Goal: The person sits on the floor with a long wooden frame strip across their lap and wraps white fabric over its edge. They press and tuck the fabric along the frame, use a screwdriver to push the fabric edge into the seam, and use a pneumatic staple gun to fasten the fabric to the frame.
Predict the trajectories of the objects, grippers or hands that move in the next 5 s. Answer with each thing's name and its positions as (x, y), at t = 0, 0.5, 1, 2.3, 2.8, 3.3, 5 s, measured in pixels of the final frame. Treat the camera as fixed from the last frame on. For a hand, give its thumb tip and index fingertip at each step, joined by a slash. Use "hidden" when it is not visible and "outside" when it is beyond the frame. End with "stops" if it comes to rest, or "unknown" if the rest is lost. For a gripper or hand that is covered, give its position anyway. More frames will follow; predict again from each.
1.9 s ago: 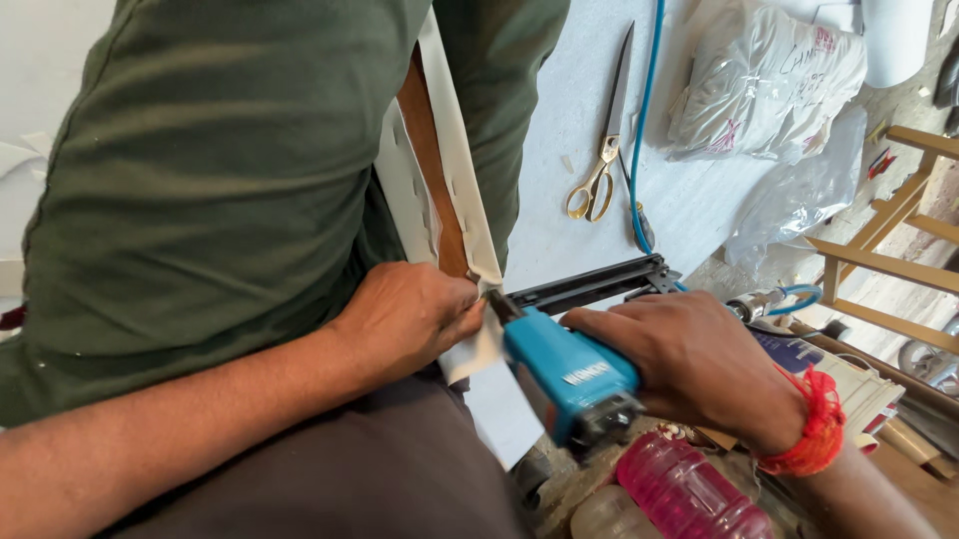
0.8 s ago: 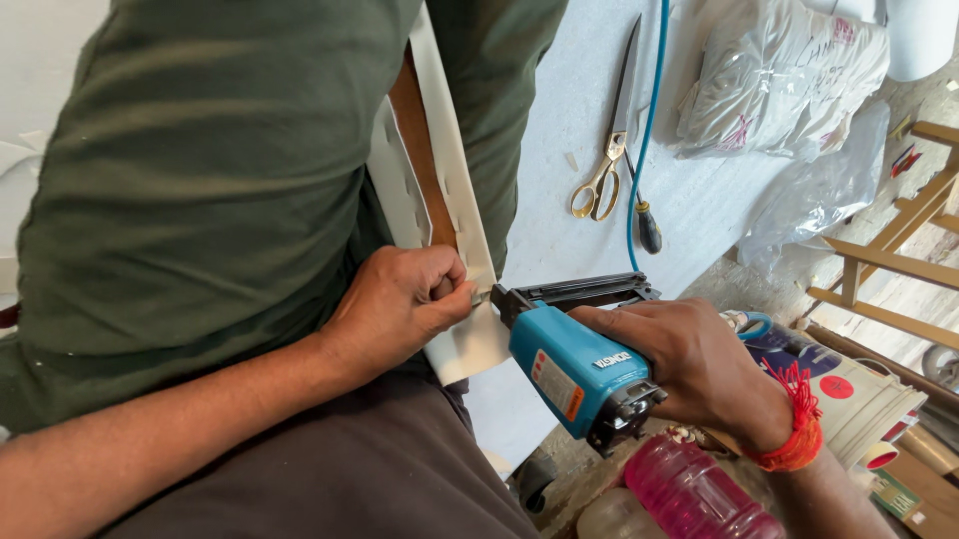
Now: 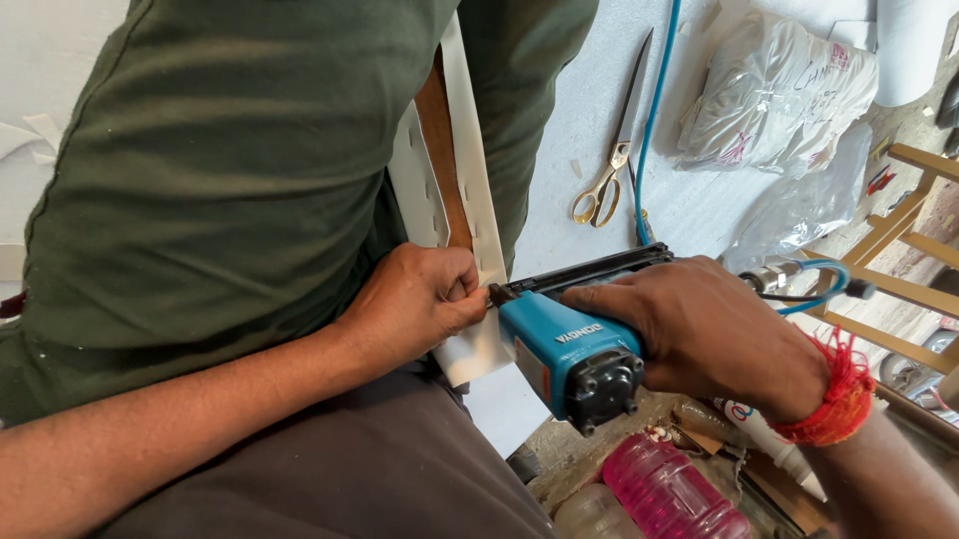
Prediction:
wooden frame strip wrapped in white fabric: (442, 157) (444, 154) (416, 127) (407, 119) (406, 112) (405, 104) (442, 123)
blue pneumatic staple gun: (569, 344) (612, 343) (551, 309) (543, 312) stops
gold-handled scissors: (619, 154) (619, 154) (619, 154) (536, 434) (516, 426) (511, 407) (553, 379)
left hand: (488, 296)/(467, 304) (489, 294)/(470, 301) (474, 314)/(461, 294) (470, 305)/(461, 291) (477, 300)/(461, 306) (516, 311)/(465, 353) (380, 301)/(382, 290)
right hand: (616, 369)/(558, 290) (634, 370)/(597, 287) (524, 327)/(574, 285) (547, 497)/(501, 498) (540, 478)/(495, 489) (541, 446)/(503, 464) (559, 423)/(539, 428)

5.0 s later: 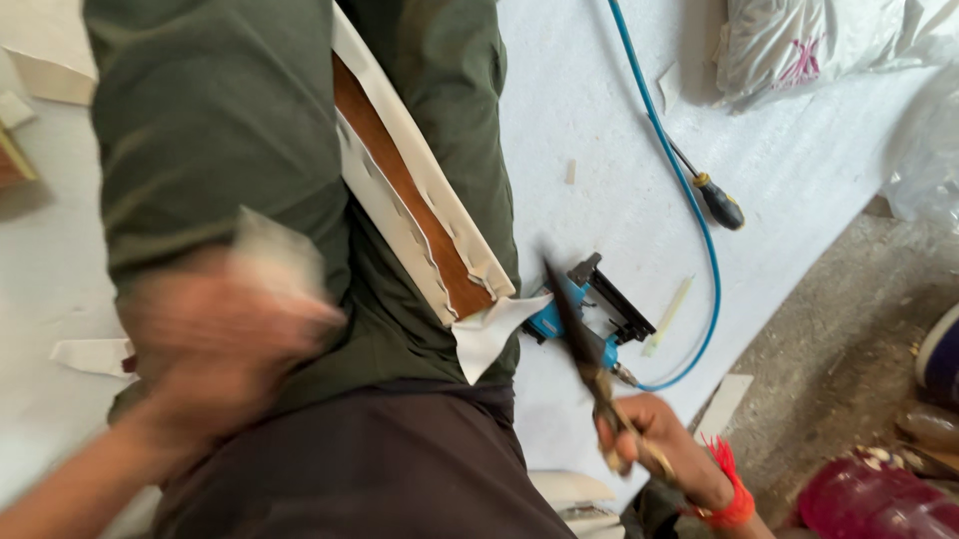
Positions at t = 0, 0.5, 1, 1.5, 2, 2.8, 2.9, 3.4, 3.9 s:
wooden frame strip wrapped in white fabric: (381, 147) (381, 147) (350, 141) (334, 108) outside (222, 248) (173, 200) (248, 133) (299, 133)
gold-handled scissors: (596, 382) (584, 160) stops
small white fabric offcut: (279, 258) hidden hidden hidden hidden outside stops
left hand: (321, 313)/(332, 305) (408, 293)/(395, 281) (401, 241)/(398, 225) (365, 220)/(344, 189) (239, 73)/(278, 40) (331, 375)/(354, 302) (224, 273)/(163, 126) (260, 88)/outside (333, 68)/outside
right hand: (620, 433)/(613, 444) (566, 203)/(599, 196) (515, 295)/(484, 287) (467, 279)/(445, 258) (381, 285)/(372, 271) outside outside outside outside

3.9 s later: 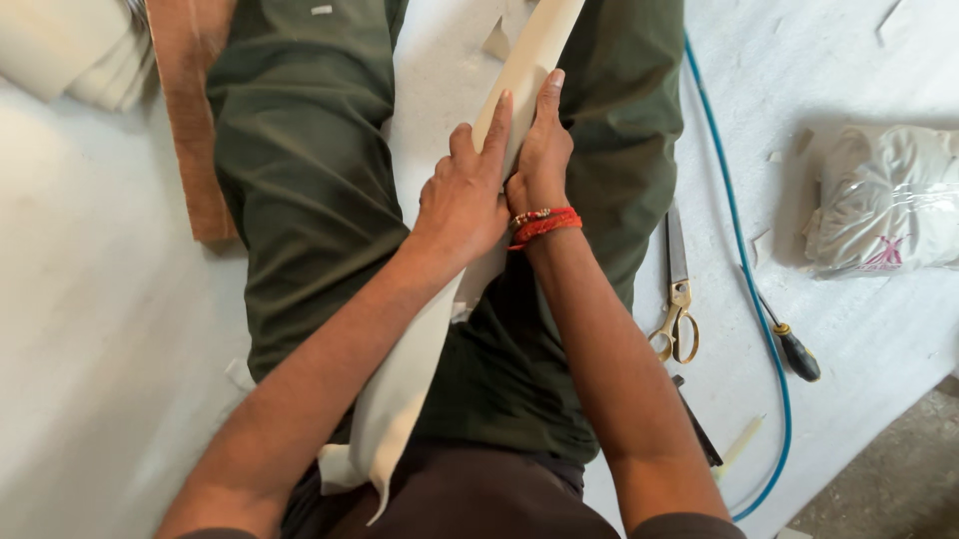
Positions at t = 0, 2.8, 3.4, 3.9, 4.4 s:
wooden frame strip wrapped in white fabric: (465, 240) (473, 163) (456, 179) (479, 226) (511, 320)
blue pneumatic staple gun: (695, 427) (695, 427) (695, 427) (695, 427) (655, 426)
left hand: (503, 196)/(501, 95) (574, 25)/outside (520, 104)/(523, 11) (529, 143)/(551, 53) (584, 267)/(625, 197)
right hand: (564, 63)/(512, 90) (556, 44)/(512, 51) (540, 37)/(506, 79) (628, 197)/(618, 166) (624, 446)/(673, 430)

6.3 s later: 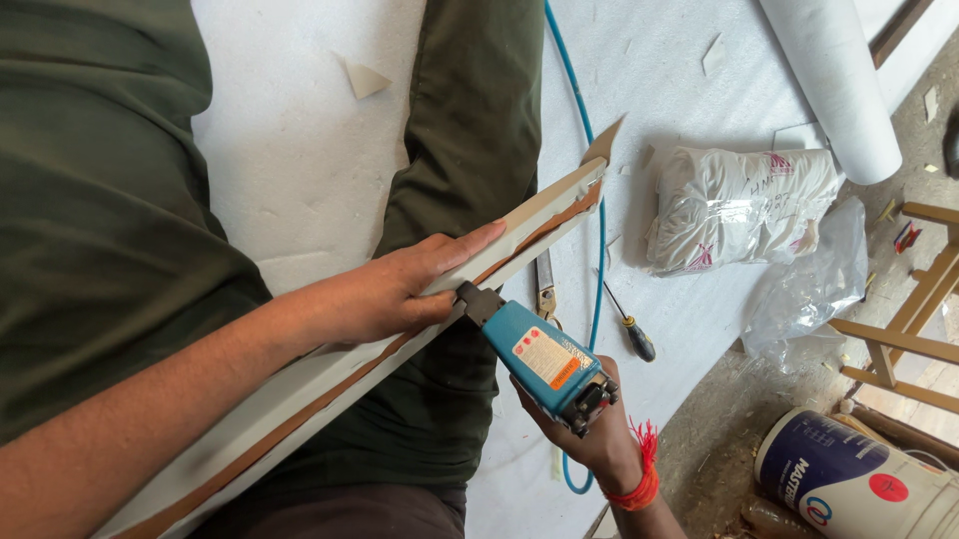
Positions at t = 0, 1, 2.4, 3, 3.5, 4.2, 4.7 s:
wooden frame strip wrapped in white fabric: (382, 353) (359, 274) (336, 205) (336, 201) (322, 197) (317, 204) (312, 207)
blue pneumatic staple gun: (539, 359) (582, 354) (527, 385) stops
left hand: (463, 304)/(500, 218) (416, 209)/(440, 88) (335, 252)/(309, 148) (337, 247)/(312, 148) (348, 237)/(345, 113) (348, 10)/outside (362, 64)/(344, 6)
right hand: (526, 400)/(533, 365) (561, 382)/(583, 364) (370, 111)/(366, 130) (381, 92)/(371, 119) (369, 102)/(336, 135) (372, 109)/(344, 142) (365, 99)/(339, 141)

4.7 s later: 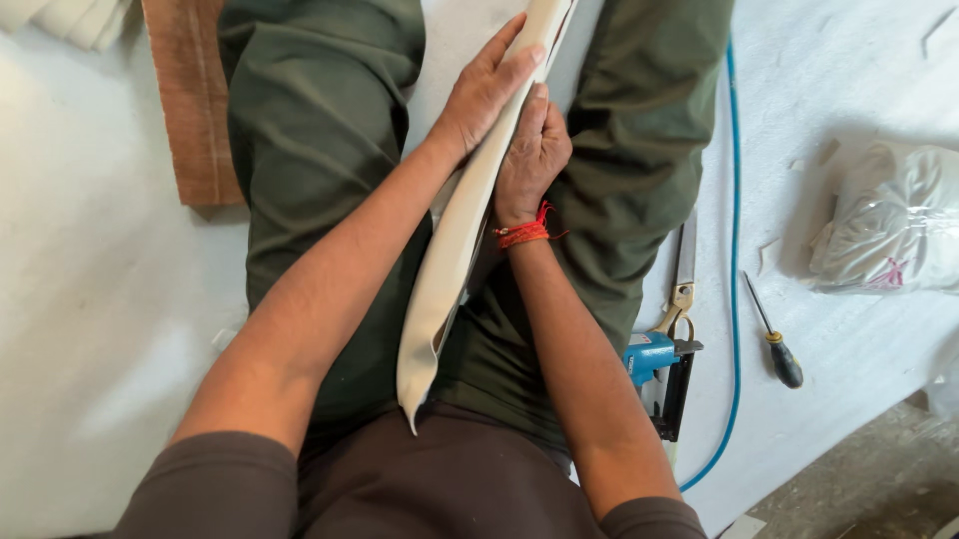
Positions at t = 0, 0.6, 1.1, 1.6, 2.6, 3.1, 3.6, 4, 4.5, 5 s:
wooden frame strip wrapped in white fabric: (482, 172) (501, 168) (519, 327) (538, 321) (549, 322) (543, 314) (433, 229) (439, 263) (433, 274) (402, 290)
blue pneumatic staple gun: (656, 371) (656, 371) (647, 370) (759, 392) (642, 377) (679, 393) (651, 409) (659, 405) stops
black and yellow screwdriver: (775, 338) (775, 338) (775, 338) (775, 338) (775, 338) (775, 338) (775, 338) (775, 338) (751, 344) (518, 342)
left hand: (553, 39)/outside (532, 92)/outside (593, 282)/(620, 212) (582, 298)/(627, 219) (571, 316)/(632, 217) (577, 303)/(622, 205) (484, 173)/(509, 104) (395, 352)/(426, 226) (416, 300)/(428, 184) (383, 335)/(394, 216)
right hand: (551, 72)/(516, 112) (556, 120)/(538, 127) (603, 403)/(657, 380) (703, 414)/(707, 415) (616, 425)/(618, 405) (640, 428)/(647, 411) (618, 418)/(686, 397) (775, 383)/(817, 377) (749, 363)/(736, 370) (521, 387)/(537, 335)

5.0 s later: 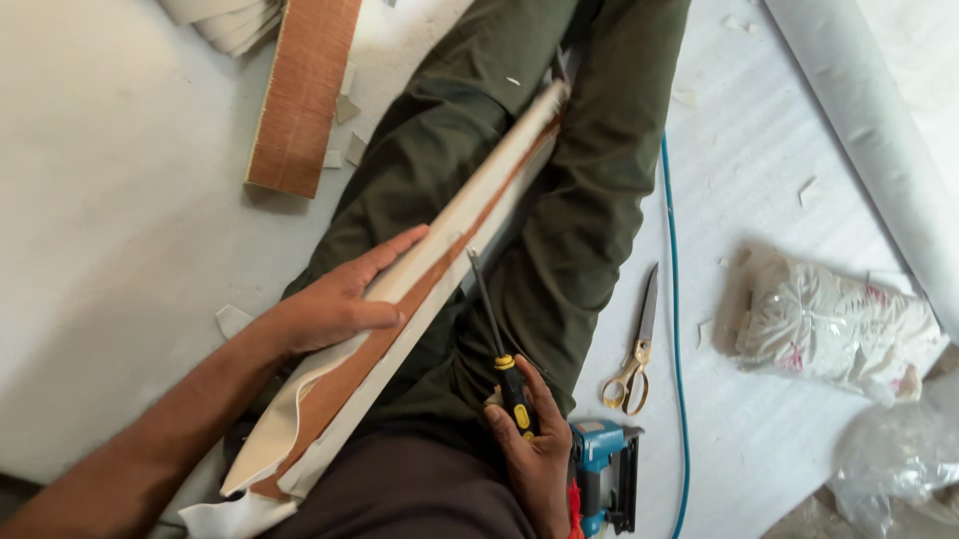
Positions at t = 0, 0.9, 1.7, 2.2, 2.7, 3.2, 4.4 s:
wooden frame strip wrapped in white fabric: (420, 287) (452, 261) stops
black and yellow screwdriver: (503, 362) (527, 328) (527, 338) (507, 341) (523, 328) (527, 327) (510, 337)
left hand: (397, 320)/(424, 228) (444, 299)/(444, 202) (441, 305)/(450, 206) (443, 301)/(446, 198) (446, 296)/(452, 201) stops
right hand: (499, 407)/(519, 361) (528, 369)/(541, 322) (531, 374)/(544, 339) (509, 380)/(527, 344) (520, 365)/(539, 324) (523, 362)/(542, 319) (541, 354)/(505, 357)

